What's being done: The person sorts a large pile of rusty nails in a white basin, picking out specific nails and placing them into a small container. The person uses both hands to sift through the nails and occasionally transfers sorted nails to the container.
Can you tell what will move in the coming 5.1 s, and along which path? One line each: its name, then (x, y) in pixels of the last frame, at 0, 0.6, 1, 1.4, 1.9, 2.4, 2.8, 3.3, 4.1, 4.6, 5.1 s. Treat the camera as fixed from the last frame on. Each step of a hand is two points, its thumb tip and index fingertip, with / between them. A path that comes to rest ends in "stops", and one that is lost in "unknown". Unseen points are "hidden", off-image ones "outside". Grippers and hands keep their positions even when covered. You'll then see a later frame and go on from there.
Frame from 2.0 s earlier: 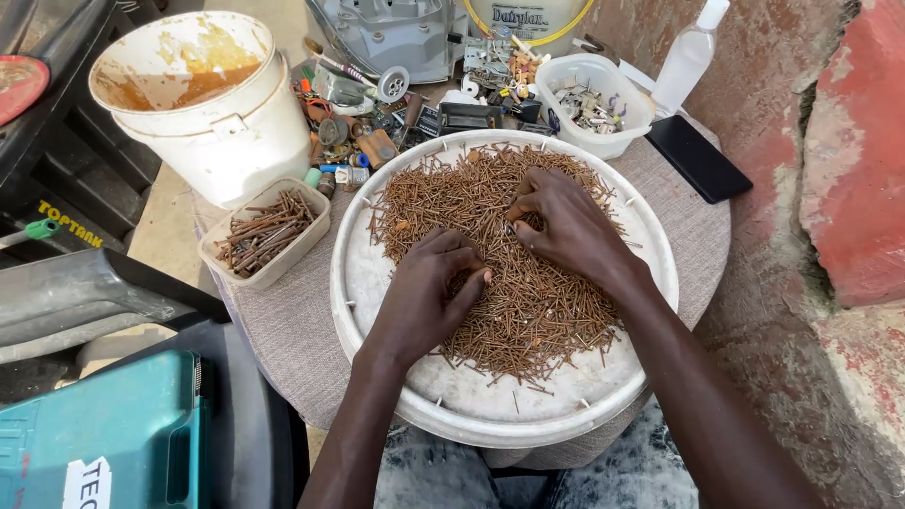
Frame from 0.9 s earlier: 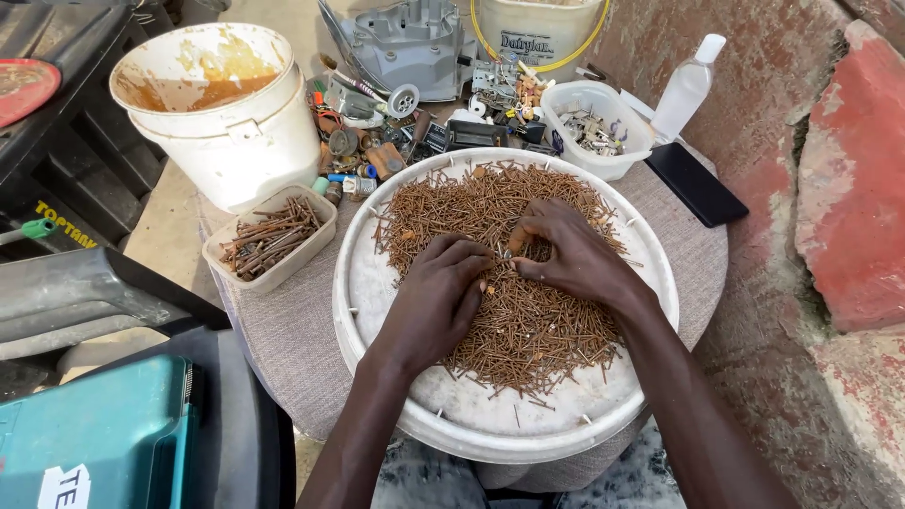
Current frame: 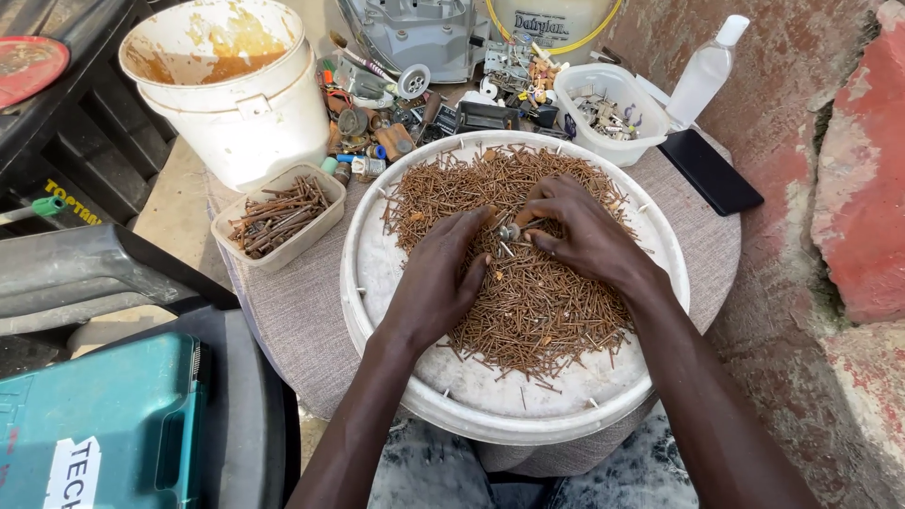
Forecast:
silver wide-headed roofing nail: (509, 232) (431, 215) (430, 209) (429, 217) (443, 220) (457, 223) (468, 225) (451, 226) (453, 211) stops
bunch of long nails: hidden hidden hidden (531, 226) (568, 192) (574, 211) (544, 239) (631, 182) (531, 222) (539, 208) (569, 172)
left hand: (479, 258)/(492, 204) (451, 220)/(452, 206) (436, 212)/(447, 202) (441, 218)/(446, 210) (438, 217)/(446, 210) (445, 221)/(453, 219) (461, 234)/(466, 229) (463, 234)/(467, 224) (434, 216)/(444, 214) stops
right hand: (532, 238)/(520, 224) (514, 251)/(501, 237) (527, 199)/(515, 201) (523, 238)/(519, 241) (544, 188)/(546, 192) (552, 190)/(538, 201) (567, 233)/(541, 209) (625, 150)/(608, 161) (526, 228)/(515, 212) (529, 204)/(515, 199) (567, 131)/(554, 154)

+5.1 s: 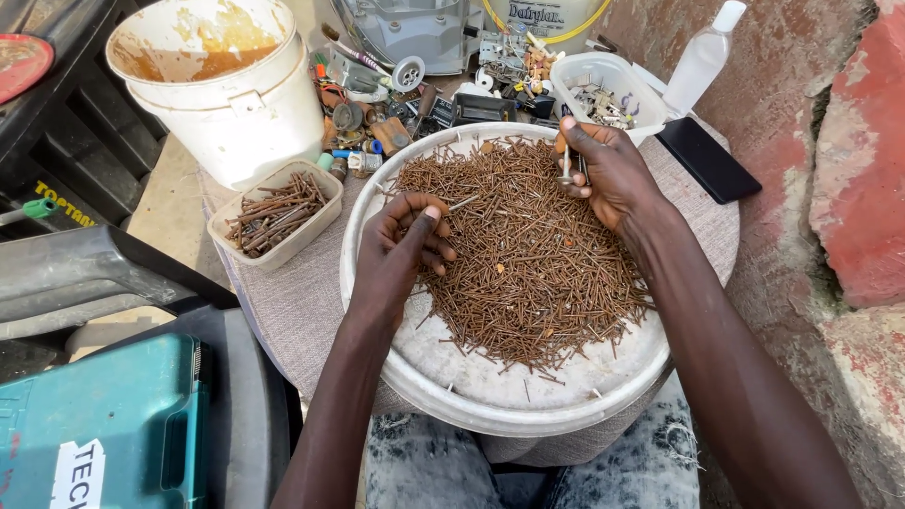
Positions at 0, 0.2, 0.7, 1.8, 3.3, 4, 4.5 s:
silver wide-headed roofing nail: (460, 205) (458, 207) (462, 207) (426, 234) (453, 128) (461, 135) hidden
bunch of long nails: (568, 161) (574, 176) (542, 209) (499, 207) (565, 241) (500, 148) (507, 140)
left hand: (435, 210)/(447, 209) (434, 209)/(446, 209) (440, 210)/(450, 210) (408, 193)/(427, 197) (450, 96)/(463, 114) (462, 110)/(477, 122) (474, 124)/(487, 143)
right hand: (565, 120)/(553, 144) (555, 129)/(553, 164) (531, 225)/(529, 214) (488, 217)/(479, 216) (544, 257)/(539, 263) (470, 150)/(494, 172) (489, 136)/(490, 142)

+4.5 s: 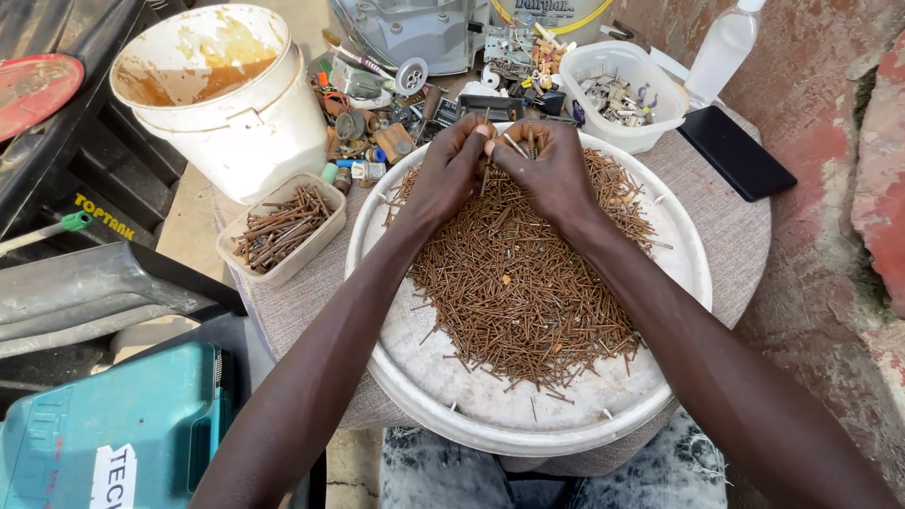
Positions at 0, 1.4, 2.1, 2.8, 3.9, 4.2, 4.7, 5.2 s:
silver wide-headed roofing nail: hidden hidden hidden (262, 207) (278, 227) (275, 230) stops
bunch of long nails: (512, 146) (434, 178) (343, 188) (256, 197) (259, 225) (269, 225) (286, 224) (286, 224)
left hand: (478, 128)/(492, 148) (402, 161)/(449, 154) (301, 146)/(294, 192) (249, 184)/(275, 182) (267, 213)/(280, 192) (368, 176)/(371, 157) (543, 177)/(562, 146) (545, 192)/(564, 173)
right hand: (493, 142)/(495, 148) (429, 189)/(423, 179) (564, 256)/(542, 243) (560, 263)/(537, 253) (564, 274)/(536, 258) (624, 220)/(612, 204) (652, 194)/(633, 168) (605, 205)/(595, 185)

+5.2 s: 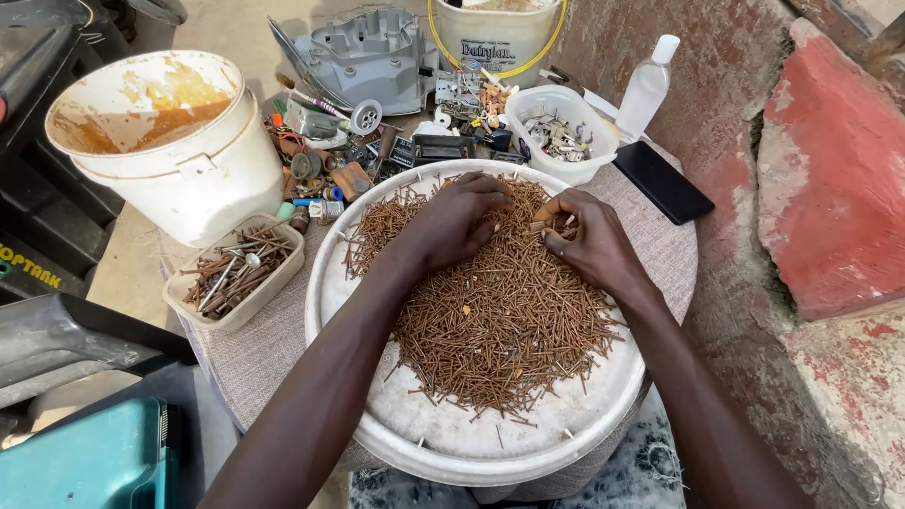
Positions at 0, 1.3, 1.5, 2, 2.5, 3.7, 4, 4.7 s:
left hand: (494, 226)/(510, 207) (529, 210)/(538, 194) (514, 205)/(520, 192) (496, 196)/(511, 178) (507, 245)/(516, 242) (512, 234)/(516, 236) (549, 234)/(550, 238) (506, 230)/(511, 225)
right hand: (549, 235)/(538, 217) (548, 206)/(545, 193) (569, 249)/(559, 241) (562, 200)/(563, 199) (545, 265)/(538, 255) (600, 222)/(592, 215) (549, 244)/(548, 233) (583, 226)/(569, 221)

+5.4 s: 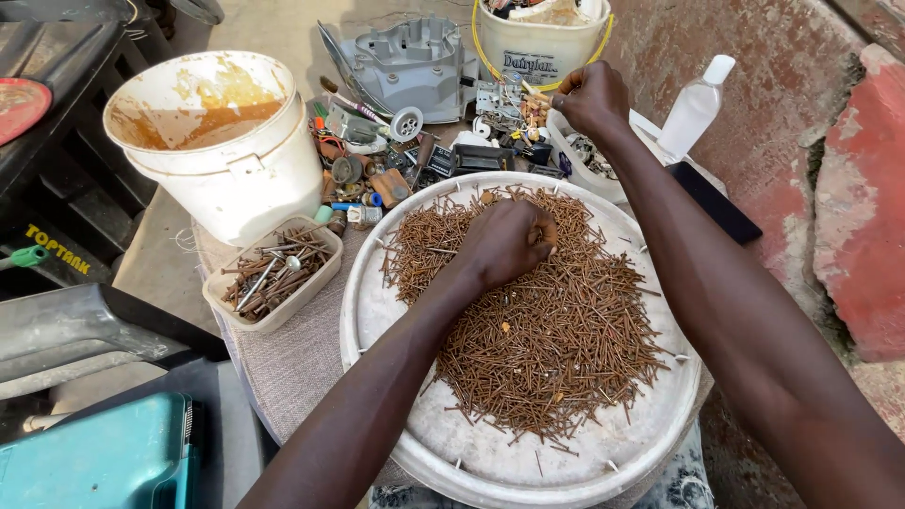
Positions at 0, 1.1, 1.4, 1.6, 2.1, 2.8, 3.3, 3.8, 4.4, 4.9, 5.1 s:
small bunch of rusty nails: hidden hidden hidden hidden hidden hidden hidden hidden (571, 313) (632, 265) (614, 270)
left hand: (540, 245)/(552, 255) (543, 260)/(552, 256) (546, 269)/(560, 262) (542, 269)/(560, 260) (554, 263)/(568, 253) (529, 244)/(554, 235) (545, 208)/(537, 221) (529, 209)/(536, 214) (529, 206)/(543, 216) (518, 201)/(525, 202) (525, 210)/(539, 212)
right hand: (551, 104)/(556, 97) (617, 185)/(612, 214) (621, 179)/(603, 216) (623, 181)/(603, 214) (561, 409)/(586, 468) (485, 419)/(501, 457) (493, 409)/(504, 436) (577, 307)/(558, 291) (590, 325)/(568, 319) (624, 237)/(609, 248) (598, 235)/(572, 250)

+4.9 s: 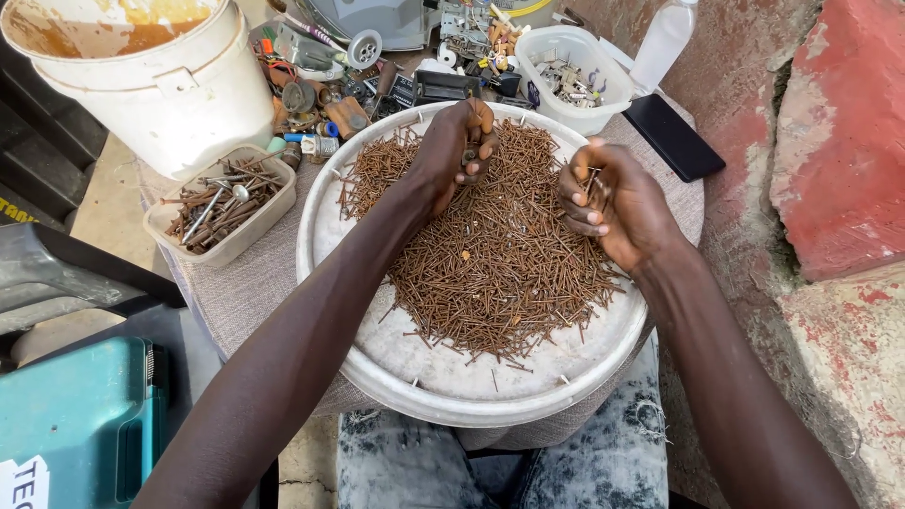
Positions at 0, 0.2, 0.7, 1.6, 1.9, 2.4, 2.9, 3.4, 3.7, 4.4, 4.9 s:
small bunch of rusty nails: (591, 184) (573, 189) (574, 189) (540, 201) (538, 192) (607, 167) (637, 194) (642, 195) (641, 197) (644, 197) (615, 205)
left hand: (480, 123)/(488, 124) (488, 134)/(502, 136) (546, 192)/(554, 176) (484, 160)/(488, 154) (484, 156)/(487, 158) (506, 176)/(513, 174) (525, 216)/(523, 217) (534, 222)/(544, 212) (531, 221)/(536, 216) (523, 224)/(525, 224) (546, 188)/(554, 181)
right hand: (583, 154)/(569, 166) (558, 153)/(532, 170) (577, 145)/(546, 164) (522, 211)/(521, 210) (522, 210)/(513, 203) (608, 124)/(592, 146) (644, 154)/(625, 177) (646, 155)/(627, 185) (645, 157)/(623, 187) (647, 157)/(622, 186) (610, 166)/(582, 192)

